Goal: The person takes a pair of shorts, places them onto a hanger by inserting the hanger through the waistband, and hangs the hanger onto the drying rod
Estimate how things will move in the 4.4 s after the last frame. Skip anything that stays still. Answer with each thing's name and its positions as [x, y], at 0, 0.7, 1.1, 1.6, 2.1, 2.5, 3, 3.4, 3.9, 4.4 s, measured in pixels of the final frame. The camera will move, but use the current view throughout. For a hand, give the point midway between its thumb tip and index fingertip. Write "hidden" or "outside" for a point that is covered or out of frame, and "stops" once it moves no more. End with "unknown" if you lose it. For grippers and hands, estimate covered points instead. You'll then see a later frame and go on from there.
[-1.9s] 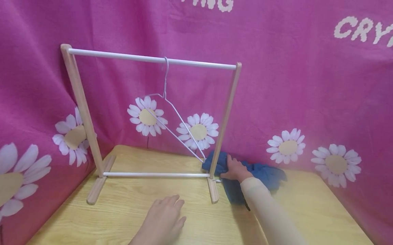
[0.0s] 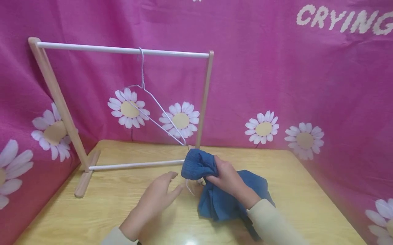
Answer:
blue shorts with white drawstring: [224, 191] [220, 201] [214, 204] [212, 206] [204, 206] [201, 203] [196, 194] [194, 190] [195, 187] [196, 188]
left hand: [185, 177] [181, 173] [178, 170] [187, 166] [187, 161] [187, 161] [181, 152] [176, 149] [171, 148] [165, 150]
right hand: [210, 167] [202, 177] [206, 174] [201, 166] [202, 173] [204, 169] [209, 158] [213, 155] [224, 152] [225, 156]

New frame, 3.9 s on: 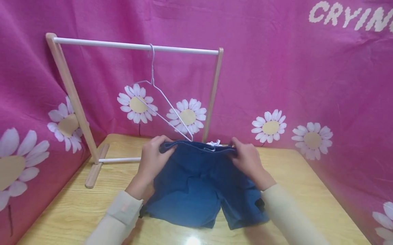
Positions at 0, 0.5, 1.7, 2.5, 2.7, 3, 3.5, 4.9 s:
left hand: [178, 144] [172, 146] [173, 143] [172, 142] [174, 142] [178, 141] [194, 161] [202, 156]
right hand: [230, 149] [232, 154] [241, 147] [234, 144] [234, 152] [232, 153] [225, 151] [215, 160]

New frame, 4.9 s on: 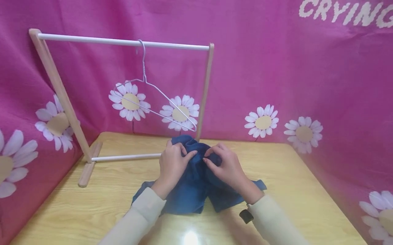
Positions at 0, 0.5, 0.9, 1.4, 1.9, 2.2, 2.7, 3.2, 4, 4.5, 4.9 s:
blue shorts with white drawstring: [200, 177] [200, 183] [199, 182] [198, 181] [197, 183] [196, 185] [190, 180] [186, 169] [197, 152] [199, 155] [204, 147]
left hand: [195, 152] [207, 154] [206, 152] [197, 155] [195, 154] [193, 151] [180, 140] [168, 132] [173, 119] [177, 123] [180, 123]
right hand: [208, 156] [209, 150] [207, 155] [208, 151] [208, 151] [205, 152] [207, 155] [223, 148] [247, 118] [252, 119] [255, 121]

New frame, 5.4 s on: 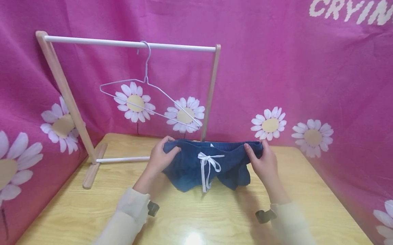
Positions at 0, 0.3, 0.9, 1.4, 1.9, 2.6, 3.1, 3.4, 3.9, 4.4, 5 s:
blue shorts with white drawstring: [209, 163] [207, 168] [205, 169] [205, 174] [205, 177] [206, 174] [200, 171] [200, 173] [199, 173] [197, 173] [195, 174]
left hand: [181, 145] [183, 149] [176, 149] [186, 162] [195, 163] [197, 169] [182, 150] [179, 157] stops
right hand: [250, 146] [241, 153] [239, 153] [235, 154] [232, 156] [234, 154] [225, 159] [224, 162] [225, 163] [219, 171] [220, 166]

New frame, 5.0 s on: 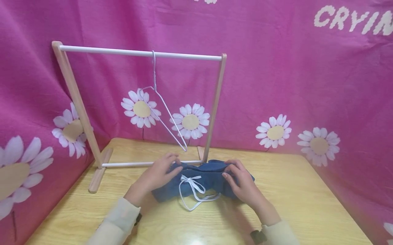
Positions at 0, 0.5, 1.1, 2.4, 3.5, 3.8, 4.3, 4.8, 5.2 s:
white wire hanger: [160, 111] [160, 111] [164, 108] [178, 145] [173, 158] [176, 159] [184, 161] [184, 160] [188, 162]
left hand: [183, 162] [151, 92] [165, 91] [182, 131] [177, 146] [181, 148] [190, 151] [191, 149] [194, 151]
right hand: [225, 173] [227, 173] [229, 174] [236, 171] [234, 170] [232, 170] [226, 163] [225, 164] [224, 166]

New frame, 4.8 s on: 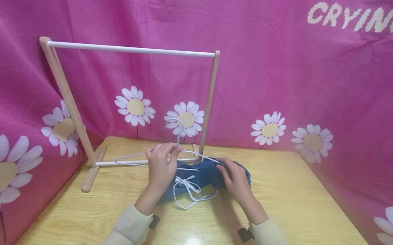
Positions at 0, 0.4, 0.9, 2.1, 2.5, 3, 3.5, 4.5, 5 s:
blue shorts with white drawstring: [200, 178] [201, 178] [202, 177] [206, 175] [210, 175] [205, 172] [204, 171] [205, 179] [205, 183]
white wire hanger: [176, 158] [181, 160] [184, 159] [208, 138] [222, 135] [218, 140] [217, 145] [214, 156] [209, 159]
left hand: [185, 147] [188, 149] [190, 147] [199, 182] [187, 186] [165, 160] [162, 152] [168, 163] [176, 159]
right hand: [219, 162] [218, 163] [218, 161] [238, 151] [247, 149] [247, 152] [247, 157] [246, 162] [243, 164]

